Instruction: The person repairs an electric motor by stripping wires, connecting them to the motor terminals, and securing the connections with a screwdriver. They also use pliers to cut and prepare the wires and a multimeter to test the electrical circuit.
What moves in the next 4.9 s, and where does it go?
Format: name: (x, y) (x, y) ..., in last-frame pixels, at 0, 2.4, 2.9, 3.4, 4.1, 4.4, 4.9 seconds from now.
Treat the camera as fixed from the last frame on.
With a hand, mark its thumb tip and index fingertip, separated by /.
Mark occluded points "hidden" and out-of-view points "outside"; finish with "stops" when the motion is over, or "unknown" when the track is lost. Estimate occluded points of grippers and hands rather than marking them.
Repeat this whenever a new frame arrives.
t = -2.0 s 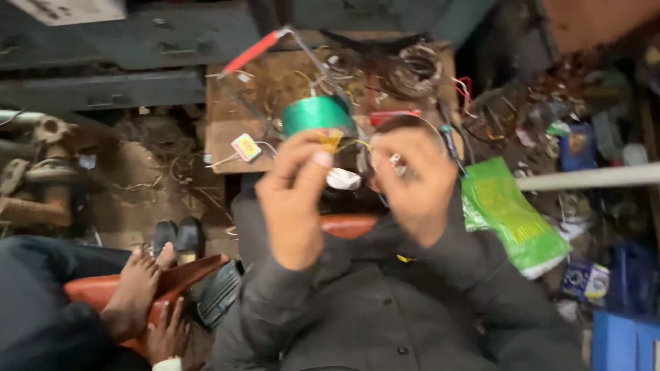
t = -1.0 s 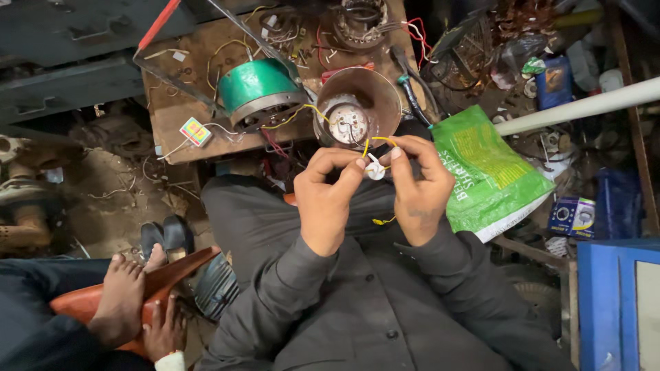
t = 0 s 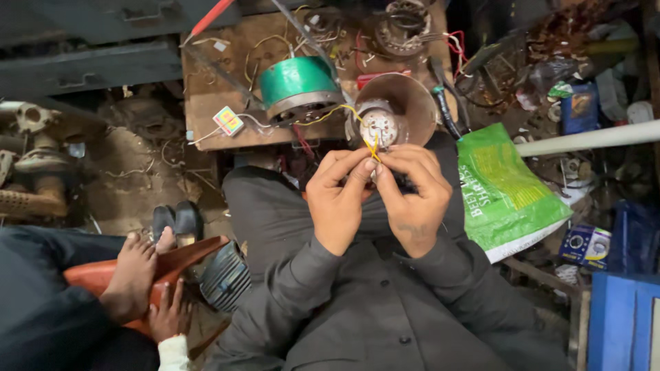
white cylindrical capacitor with two yellow leads: (373, 173) (57, 55) (61, 48) (60, 40) (65, 41) (102, 99) (339, 164)
left hand: (369, 162)/(371, 151) outside outside outside outside (64, 63)/(69, 61) (333, 158)/(333, 150)

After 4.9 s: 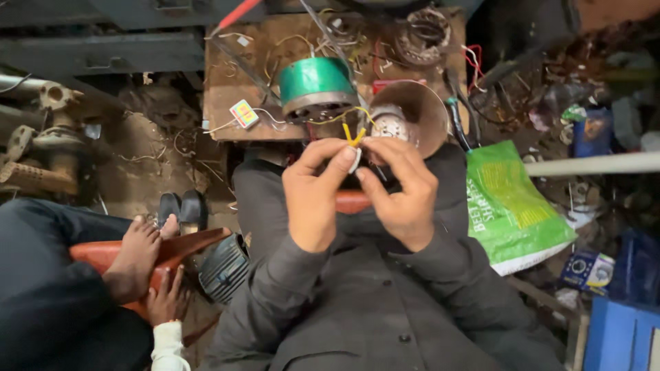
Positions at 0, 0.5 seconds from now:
white cylindrical capacitor with two yellow leads: (354, 160) (380, 190)
left hand: (348, 153)/(349, 146) (370, 177)/(372, 172)
right hand: (365, 165)/(371, 142) (392, 178)/(394, 174)

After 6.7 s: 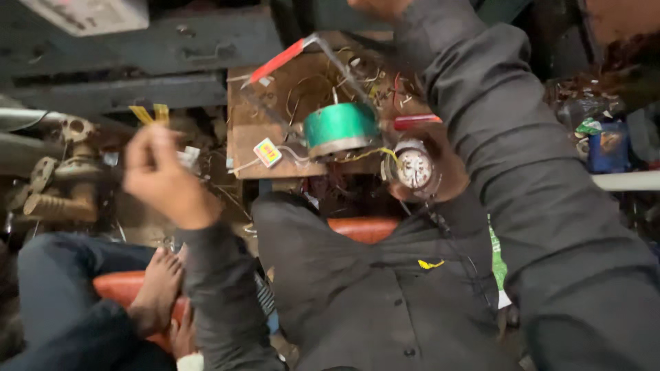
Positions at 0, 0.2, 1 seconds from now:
white cylindrical capacitor with two yellow leads: (189, 158) (301, 201) (405, 266)
left hand: (160, 129)/(164, 125) (265, 181)/(268, 172) (397, 267)/(399, 257)

